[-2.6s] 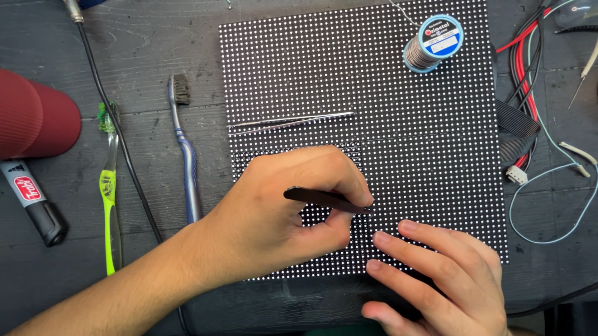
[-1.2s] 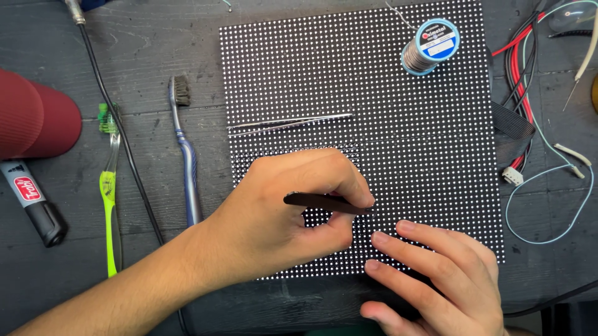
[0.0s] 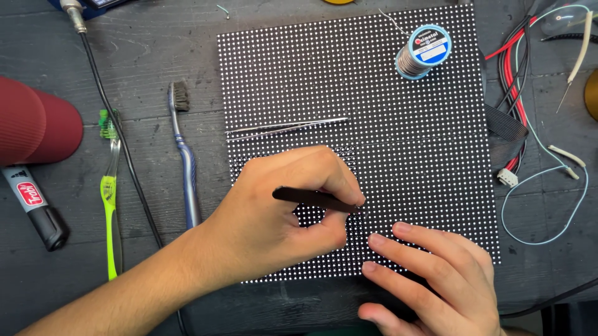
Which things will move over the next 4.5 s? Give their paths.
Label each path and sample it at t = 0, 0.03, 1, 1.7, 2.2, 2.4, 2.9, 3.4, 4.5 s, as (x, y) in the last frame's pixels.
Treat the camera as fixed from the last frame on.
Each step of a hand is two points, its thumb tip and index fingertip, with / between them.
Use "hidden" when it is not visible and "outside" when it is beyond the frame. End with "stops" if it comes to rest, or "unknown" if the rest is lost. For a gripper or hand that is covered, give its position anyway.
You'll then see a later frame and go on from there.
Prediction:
black curved tweezers: (317, 200) (318, 200) (320, 209) (315, 202) (295, 147) (314, 142) (336, 130) stops
left hand: (340, 208)/(350, 207) (341, 208)/(349, 209) (338, 211)/(346, 213) (341, 207)/(349, 207) (378, 171)/(404, 132) (371, 173)/(406, 122) (426, 213)/(442, 162) unknown
right hand: (361, 309)/(367, 265) (361, 310)/(367, 265) (361, 310)/(368, 266) (362, 311)/(368, 267) outside outside outside outside outside

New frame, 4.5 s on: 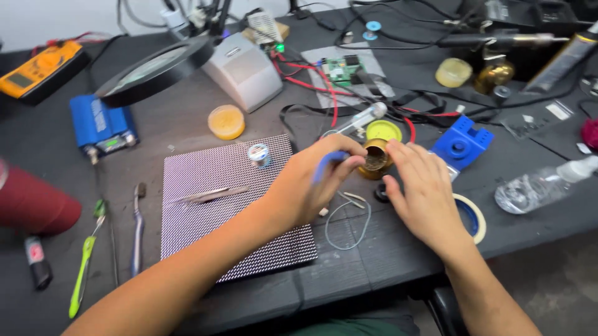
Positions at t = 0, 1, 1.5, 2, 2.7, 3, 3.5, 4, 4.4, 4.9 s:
blue and yellow soldering iron: (327, 165) (130, 297) (157, 284) (167, 281) (174, 288) (173, 285) (177, 295) (178, 300) (176, 289) (176, 287)
blue spool of solder wire: (260, 155) (261, 187) (276, 230) (273, 239) (268, 238) (266, 236) (264, 233) (262, 230) stops
left hand: (356, 163)/(360, 158) (88, 306)/(94, 297) (113, 292)/(125, 282) (126, 289)/(136, 275) (140, 289)/(145, 283) (139, 289)/(141, 277) (142, 291)/(154, 288) (144, 295)/(172, 282) (143, 287)/(149, 283) (150, 287)/(145, 280)
right hand: (388, 179)/(387, 148) (212, 198)/(210, 182) (231, 228)/(234, 221) (230, 230)/(237, 224) (230, 231)/(239, 224) stops

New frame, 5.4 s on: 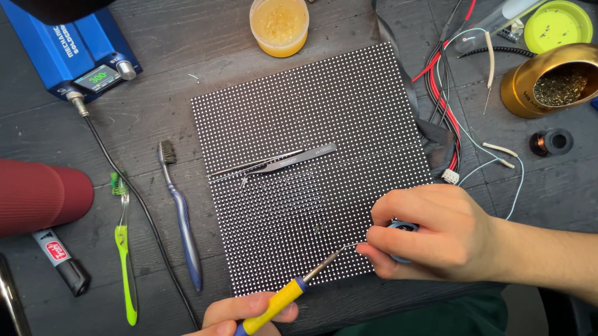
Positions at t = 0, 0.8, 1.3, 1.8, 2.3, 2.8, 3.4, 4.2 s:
black curved tweezers: (292, 160) (292, 160) (292, 160) (292, 160) (292, 160) (287, 165) (313, 185) (406, 200)
blue and yellow soldering iron: (267, 311) (268, 311) (269, 311) (261, 335) outside outside outside (295, 316)
blue spool of solder wire: (403, 239) (403, 239) (405, 239) (394, 182) (324, 122) (317, 121) stops
left hand: outside/(230, 326) outside/(232, 326) outside/(234, 326) outside outside outside outside outside/(299, 332)
right hand: (363, 251)/(378, 236) (364, 250)/(380, 236) (365, 249)/(378, 234) (355, 208)/(367, 172) (298, 169)/(286, 137) (266, 220)/(263, 200) (276, 233)/(277, 223) (336, 237)/(326, 225)

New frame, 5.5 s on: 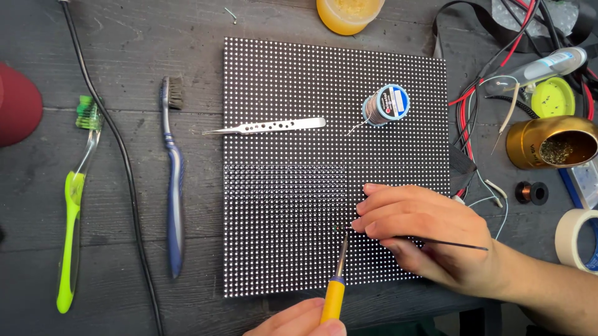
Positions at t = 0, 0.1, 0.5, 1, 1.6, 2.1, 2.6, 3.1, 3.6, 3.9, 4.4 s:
left hand: (331, 335)/(340, 321) (331, 335)/(341, 318) (323, 327)/(336, 325) (326, 328)/(339, 311) (325, 321)/(338, 316) (327, 317)/(334, 327) (324, 314)/(335, 329) (327, 316)/(334, 331) (328, 319)/(340, 321) (327, 315)/(338, 325) (328, 316)/outside

